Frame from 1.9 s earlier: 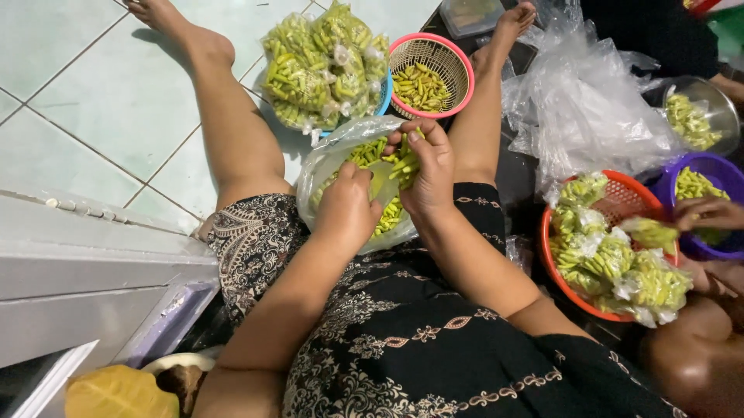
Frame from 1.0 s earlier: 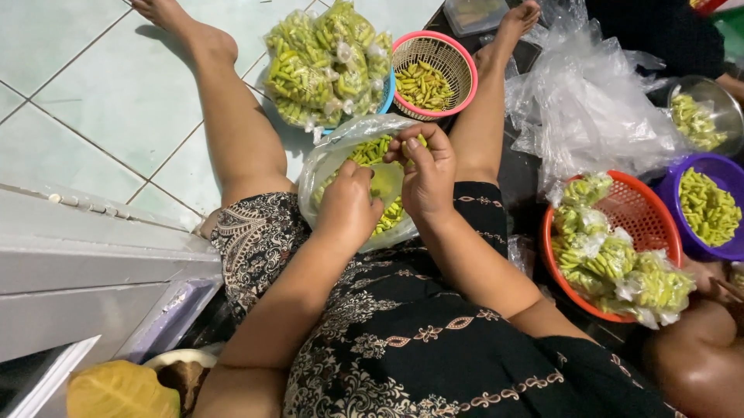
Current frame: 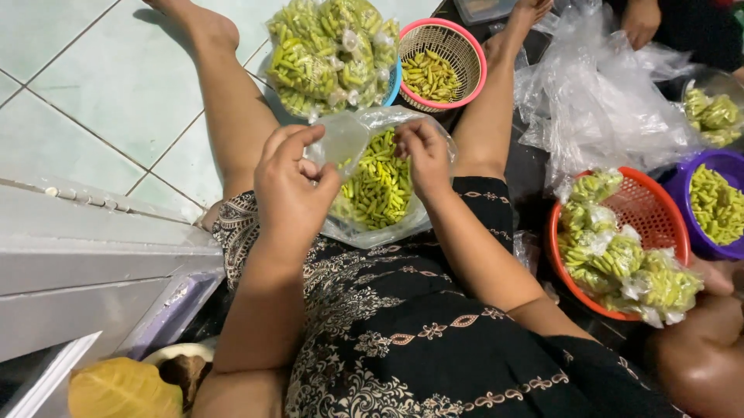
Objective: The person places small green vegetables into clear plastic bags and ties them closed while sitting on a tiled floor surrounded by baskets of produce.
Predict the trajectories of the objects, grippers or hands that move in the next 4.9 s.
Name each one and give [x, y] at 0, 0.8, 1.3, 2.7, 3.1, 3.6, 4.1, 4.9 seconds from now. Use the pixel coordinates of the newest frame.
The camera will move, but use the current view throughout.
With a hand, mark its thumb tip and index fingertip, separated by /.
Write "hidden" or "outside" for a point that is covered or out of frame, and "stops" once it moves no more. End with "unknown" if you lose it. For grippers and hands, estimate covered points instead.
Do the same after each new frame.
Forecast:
small clear plastic bag: [338, 142] [342, 163] [345, 165] [350, 170] [357, 173] [364, 174] [391, 182] [391, 181]
handful of green chilies: hidden hidden hidden hidden [389, 182] [416, 162] [430, 154] [425, 147]
left hand: [324, 170]/[317, 133] [325, 187]/[322, 154] [326, 190]/[325, 156] [329, 191]/[329, 159] [339, 193]/[338, 163] [344, 193]/[345, 163] [382, 198]/[382, 168] [379, 199]/[379, 169]
right hand: [407, 131]/[401, 130] [345, 211]/[341, 177] [351, 212]/[350, 180] [358, 186]/[366, 173] [387, 159]/[387, 159] [443, 134]/[418, 135] [467, 127]/[441, 120] [454, 145]/[429, 130]

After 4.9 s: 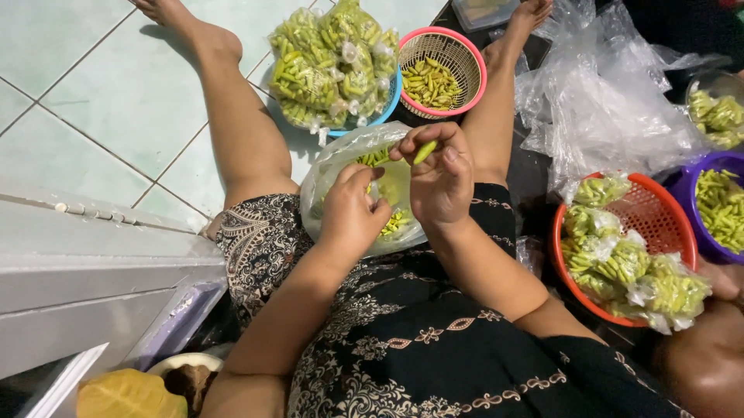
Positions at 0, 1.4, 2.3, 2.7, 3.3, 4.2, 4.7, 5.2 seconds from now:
small clear plastic bag: [392, 186] [348, 169] [355, 173] [356, 173] [358, 174] [384, 182] [386, 182] [331, 164]
handful of green chilies: hidden hidden hidden hidden [400, 183] [422, 156] hidden hidden
left hand: [380, 204]/[380, 174] [331, 190]/[329, 159] [335, 190]/[335, 159] [335, 191]/[336, 162] [341, 191]/[341, 163] [374, 196]/[373, 167] [374, 195]/[373, 169] [314, 180]/[315, 149]
right hand: [452, 150]/[428, 135] [378, 231]/[363, 188] [378, 215]/[372, 200] [374, 211]/[374, 188] [426, 153]/[391, 165] [466, 123]/[425, 126] [448, 132]/[414, 135] [367, 207]/[364, 177]

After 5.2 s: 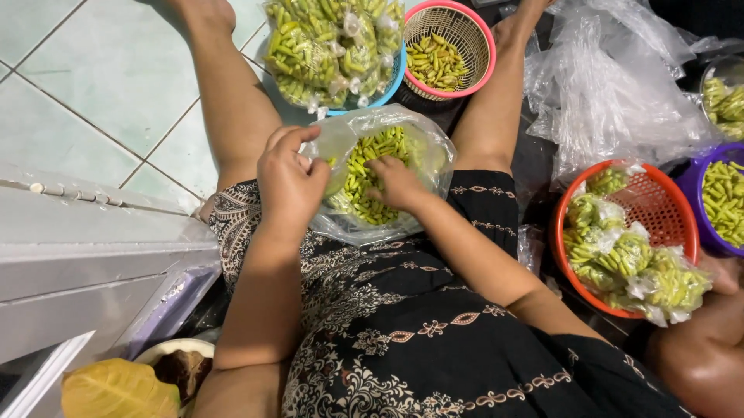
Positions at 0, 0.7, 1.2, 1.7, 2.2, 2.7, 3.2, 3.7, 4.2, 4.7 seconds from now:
small clear plastic bag: [334, 150] [337, 156] [339, 156] [340, 156] [349, 156] [363, 159] [391, 174] stops
handful of green chilies: hidden hidden hidden hidden [388, 175] [422, 145] [426, 141] hidden hidden hidden
left hand: [316, 167]/[318, 134] [316, 171]/[318, 139] [318, 171]/[320, 140] [317, 169]/[320, 140] [332, 171]/[335, 142] [341, 173]/[345, 144] [382, 181]/[381, 155] [381, 185]/[384, 158] [378, 186]/[380, 159] [378, 185]/[378, 156]
right hand: [367, 194]/[365, 164] [358, 206]/[352, 172] [358, 204]/[357, 176] [364, 205]/[358, 183] [394, 160]/[381, 154] [457, 114]/[422, 119] [472, 105]/[433, 107] [460, 126]/[421, 124] [467, 192]/[384, 148] [454, 229]/[394, 135]

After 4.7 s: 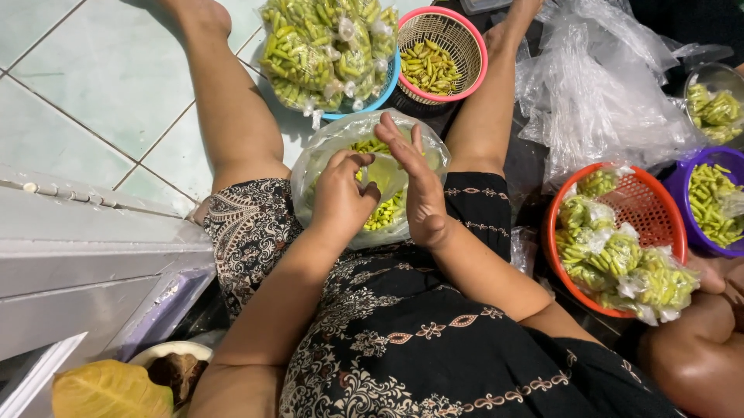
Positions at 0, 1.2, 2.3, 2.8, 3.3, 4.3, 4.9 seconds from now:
small clear plastic bag: [382, 175] [369, 179] [381, 151] [377, 159] [386, 153] [378, 157] [382, 160]
left hand: [371, 188]/[370, 159] [363, 175]/[351, 167] [371, 115]/[365, 116] [376, 112]/[368, 108] [373, 137]/[375, 116] [354, 123]/[362, 119] [369, 108]/[364, 94]
right hand: [448, 232]/[387, 138] [380, 155]/[372, 131] [412, 113]/[412, 99] [401, 118]/[402, 114] [414, 115]/[418, 114] [402, 149]/[409, 144] [396, 123]/[383, 135]

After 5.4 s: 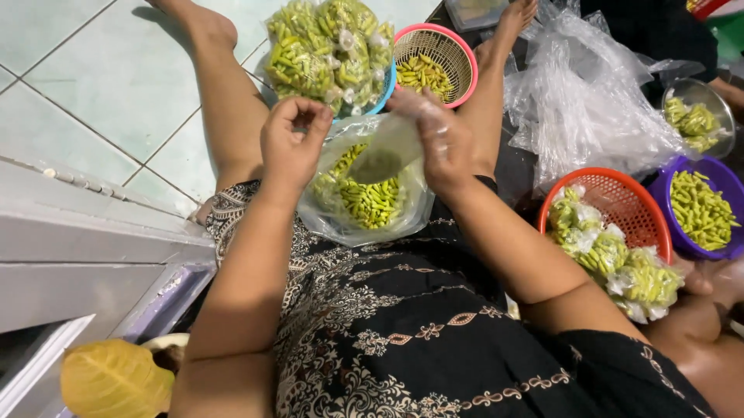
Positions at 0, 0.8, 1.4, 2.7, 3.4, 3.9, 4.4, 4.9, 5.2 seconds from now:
small clear plastic bag: [384, 154] [421, 193] [402, 209] [512, 140] [444, 134] [506, 207] [519, 190] [488, 202] [486, 199]
left hand: [332, 108]/[323, 110] [426, 203]/[432, 218] outside [533, 75]/[517, 83] [427, 107]/[422, 111] [487, 189]/[475, 177] [478, 205]/[485, 186] [460, 218]/[468, 196] [459, 198]/[449, 180]
right hand: [434, 117]/[390, 106] [480, 66]/[441, 50] [435, 161]/[443, 154] [485, 71]/[478, 69] [458, 98]/[465, 99] [505, 154]/[507, 167] [548, 156]/[545, 118] [463, 177]/[530, 81] [469, 189]/[501, 157]

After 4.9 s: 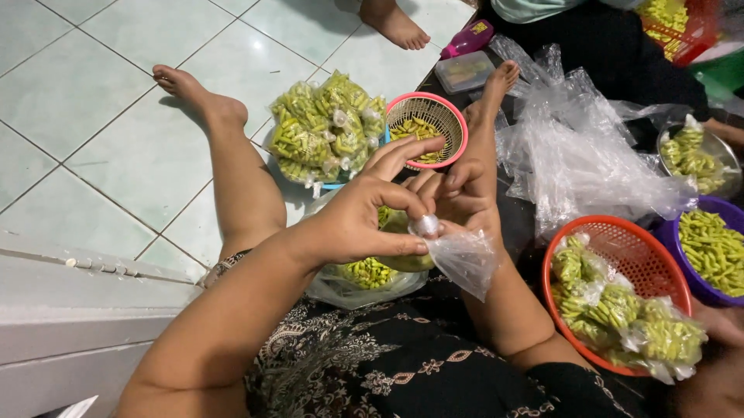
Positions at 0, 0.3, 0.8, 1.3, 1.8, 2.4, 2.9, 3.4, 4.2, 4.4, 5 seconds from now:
small clear plastic bag: [413, 244] [420, 240] [388, 232] [369, 230] [370, 250] [385, 252] [572, 216] [624, 256] stops
blue basket of bagged chilies: [329, 131] [329, 131] [329, 131] [329, 131] [329, 131] [329, 131] [329, 131] [329, 131] [339, 170] [352, 151] [524, 180]
left hand: [423, 255]/[428, 234] [424, 236]/[413, 220] [389, 204]/[394, 202] [374, 216]/[381, 212] [380, 259]/[383, 240] [392, 260]/[392, 250] [296, 200]/[293, 200] [244, 159]/[252, 164] [264, 163]/[268, 156] [280, 157]/[283, 143] [478, 137]/[470, 127]
right hand: [422, 218]/[474, 131] [432, 227]/[458, 197] [392, 223]/[424, 230] [385, 219]/[382, 196] [387, 248]/[375, 232] [394, 251]/[395, 241] [625, 245]/[645, 233] [507, 202]/[511, 196] [379, 215]/[384, 202] [396, 206]/[401, 192] [511, 274]/[515, 259]

